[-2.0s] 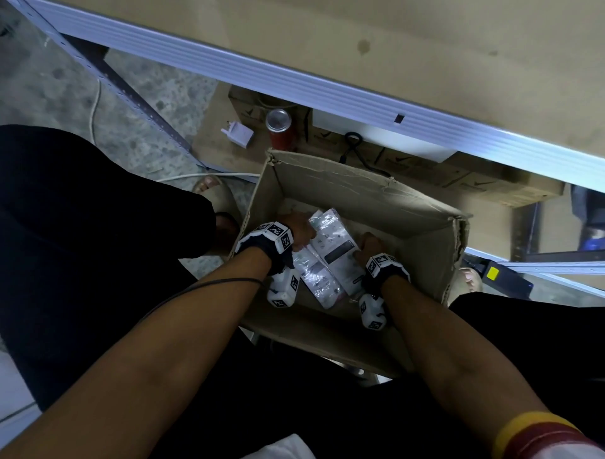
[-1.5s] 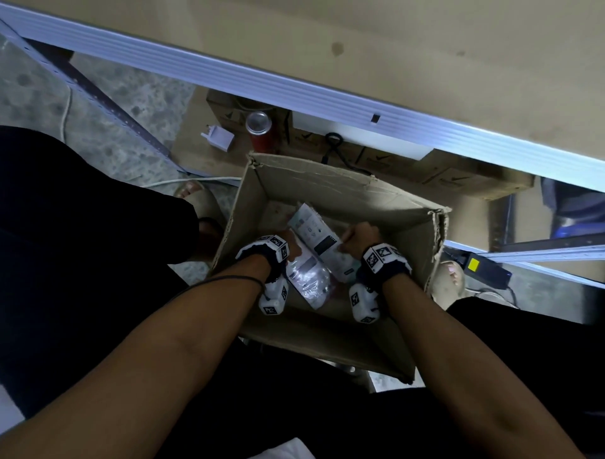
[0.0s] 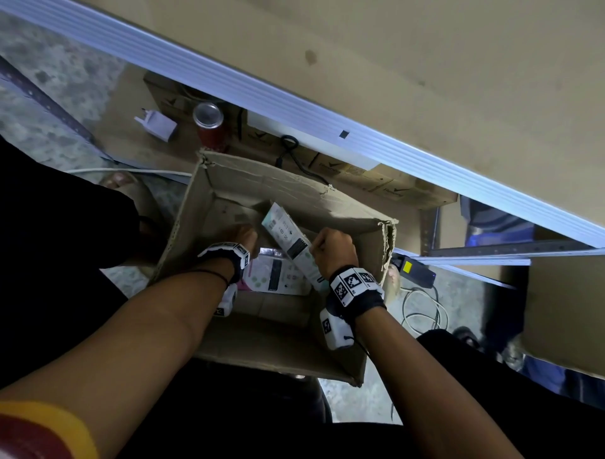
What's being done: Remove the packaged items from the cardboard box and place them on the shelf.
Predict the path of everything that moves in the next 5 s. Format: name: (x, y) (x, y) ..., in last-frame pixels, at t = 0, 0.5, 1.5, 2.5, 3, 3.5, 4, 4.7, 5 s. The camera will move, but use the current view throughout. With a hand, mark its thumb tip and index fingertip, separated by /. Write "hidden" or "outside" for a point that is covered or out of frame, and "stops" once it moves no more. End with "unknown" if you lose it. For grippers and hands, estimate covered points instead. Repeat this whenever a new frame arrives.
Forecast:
teal stocking packet: (295, 247) (294, 248) (304, 252) (505, 152) outside outside outside outside outside
pink and white stocking packet: (274, 274) (272, 277) (275, 254) (297, 75) outside outside outside outside outside
left hand: (254, 245)/(252, 233) (250, 255)/(249, 253) (264, 239)/(264, 235) outside outside outside outside outside outside
right hand: (315, 247)/(314, 249) (313, 250)/(312, 251) (332, 234)/(326, 224) (576, 161)/(589, 151) outside outside outside outside outside

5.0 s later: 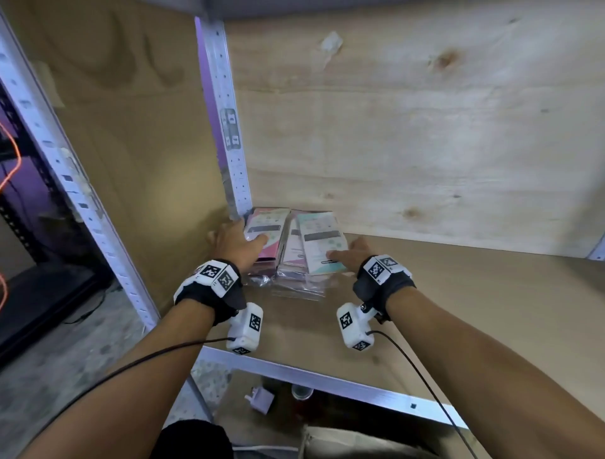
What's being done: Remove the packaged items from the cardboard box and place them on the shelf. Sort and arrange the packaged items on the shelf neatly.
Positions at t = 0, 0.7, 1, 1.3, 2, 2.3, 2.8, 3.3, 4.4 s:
teal stocking packet: (322, 242) (433, 265) (459, 260) (463, 270) (466, 287) (482, 293) (539, 303) (577, 308) (600, 306)
left hand: (267, 234)/(254, 224) (418, 282)/(414, 276) (459, 285)/(460, 273) (469, 280)/(470, 276) (475, 305)/(466, 289) (492, 314)/(479, 299) (549, 322)/(539, 313) (589, 323)/(583, 309) (475, 267)/(463, 274)
right hand: (326, 253)/(347, 249) (509, 251)/(483, 269) (579, 243)/(541, 267) (501, 295)/(509, 298) (503, 316)/(505, 299) (519, 323)/(528, 314) (592, 320)/(597, 314) outside (568, 303)/(565, 302)

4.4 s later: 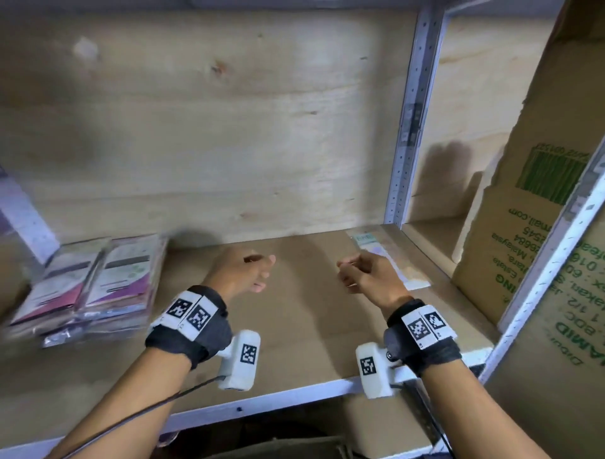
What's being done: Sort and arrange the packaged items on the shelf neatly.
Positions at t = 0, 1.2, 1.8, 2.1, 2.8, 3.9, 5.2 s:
purple stocking packet: (125, 272) (129, 273) (193, 266) (214, 259) (268, 279) (278, 303) (338, 251)
left hand: (276, 257)/(267, 266) (62, 284)/(70, 291) (166, 282)/(166, 273) (205, 267)/(207, 261) (259, 293)/(256, 287) (218, 253)/(227, 262) (331, 269)/(326, 261)
right hand: (344, 269)/(342, 268) (135, 297)/(155, 293) (199, 244)/(200, 250) (256, 231)/(248, 246) (283, 281)/(286, 282) (321, 295)/(314, 292) (367, 269)/(373, 260)

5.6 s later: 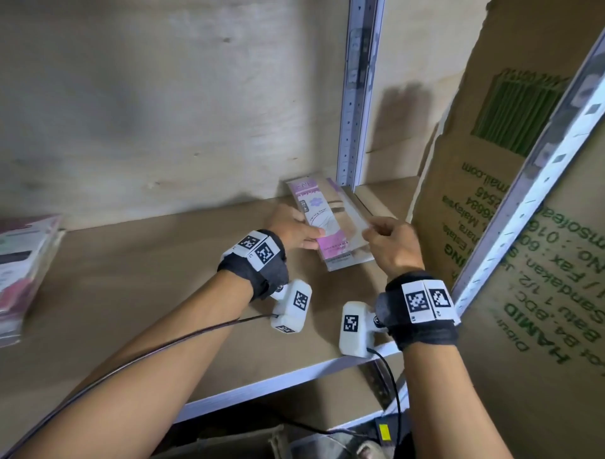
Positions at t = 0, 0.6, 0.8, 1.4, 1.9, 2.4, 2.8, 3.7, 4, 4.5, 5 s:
pink packet of black stockings: (21, 260) (21, 260) (21, 260) (21, 260) (21, 260) (21, 260) (44, 274) (150, 247) (195, 264) (198, 294) (192, 289)
left hand: (323, 236)/(317, 227) (328, 246)/(325, 234) (329, 244)/(325, 235) (207, 233)/(202, 233) outside outside outside (126, 241)/(127, 238) (161, 247)/(173, 243) (101, 239)/(112, 243) (80, 239)/(95, 275)
right hand: (365, 230)/(369, 219) (358, 240)/(369, 231) (359, 240)/(368, 235) (306, 240)/(305, 239) (108, 287)/(117, 295) outside/(21, 267) (23, 308)/(36, 306) (156, 275)/(153, 263) (197, 259)/(209, 244) (200, 292)/(193, 276) (206, 286)/(209, 277)

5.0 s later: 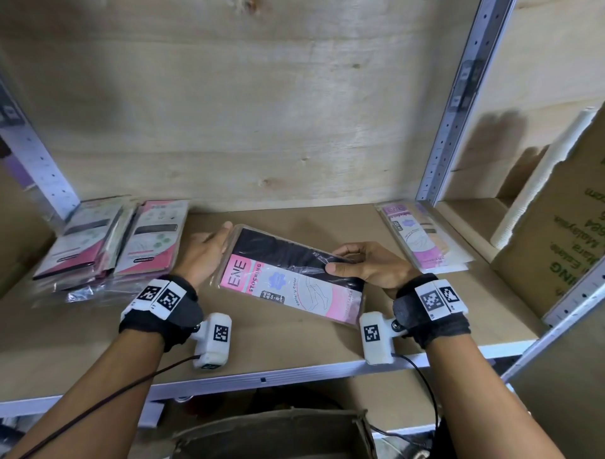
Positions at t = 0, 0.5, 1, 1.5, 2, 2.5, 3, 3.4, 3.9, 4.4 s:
pink packet of black stockings: (291, 275) (284, 270) (284, 256) (286, 254) (299, 257) (327, 249) (357, 246) (362, 246) (362, 243) (353, 237)
left hand: (229, 220)/(232, 251) (230, 217)/(245, 241) (193, 212)/(225, 229) (292, 284)/(288, 271) (287, 284)/(294, 268) (316, 275)/(319, 262) (348, 269)/(339, 254) (354, 269)/(347, 250) (351, 266)/(342, 247) (309, 258)/(302, 252)
right hand: (327, 271)/(326, 264) (338, 265)/(329, 257) (341, 256)/(331, 247) (318, 274)/(326, 264) (320, 283)/(325, 267) (348, 268)/(351, 253) (380, 255)/(385, 249) (385, 254)/(391, 247) (382, 253)/(386, 246) (359, 244)/(357, 242)

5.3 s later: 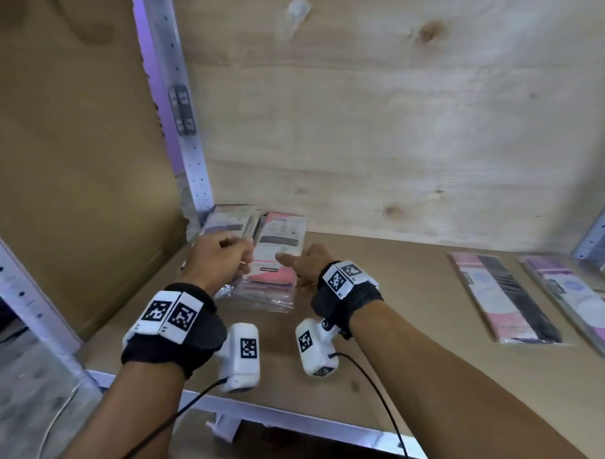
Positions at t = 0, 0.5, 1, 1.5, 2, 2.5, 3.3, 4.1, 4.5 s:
pink packet of beige stockings: (277, 247) (295, 259) (364, 269) (382, 281) (411, 290) (402, 296) (395, 310) (368, 314) (386, 314)
left hand: (249, 244)/(251, 253) (262, 248)/(265, 250) (348, 247)/(345, 255) (363, 259)/(361, 257) (354, 240)/(353, 243) (365, 273)/(366, 274) (376, 283)/(365, 286) (329, 234)/(330, 244) (342, 240)/(339, 260)
right hand: (274, 256)/(289, 263) (313, 284)/(322, 280) (408, 301)/(412, 296) (453, 297)/(449, 290) (481, 312)/(464, 295) (506, 296)/(482, 282) (423, 289)/(412, 281) (408, 345)/(394, 326) (450, 344)/(437, 326)

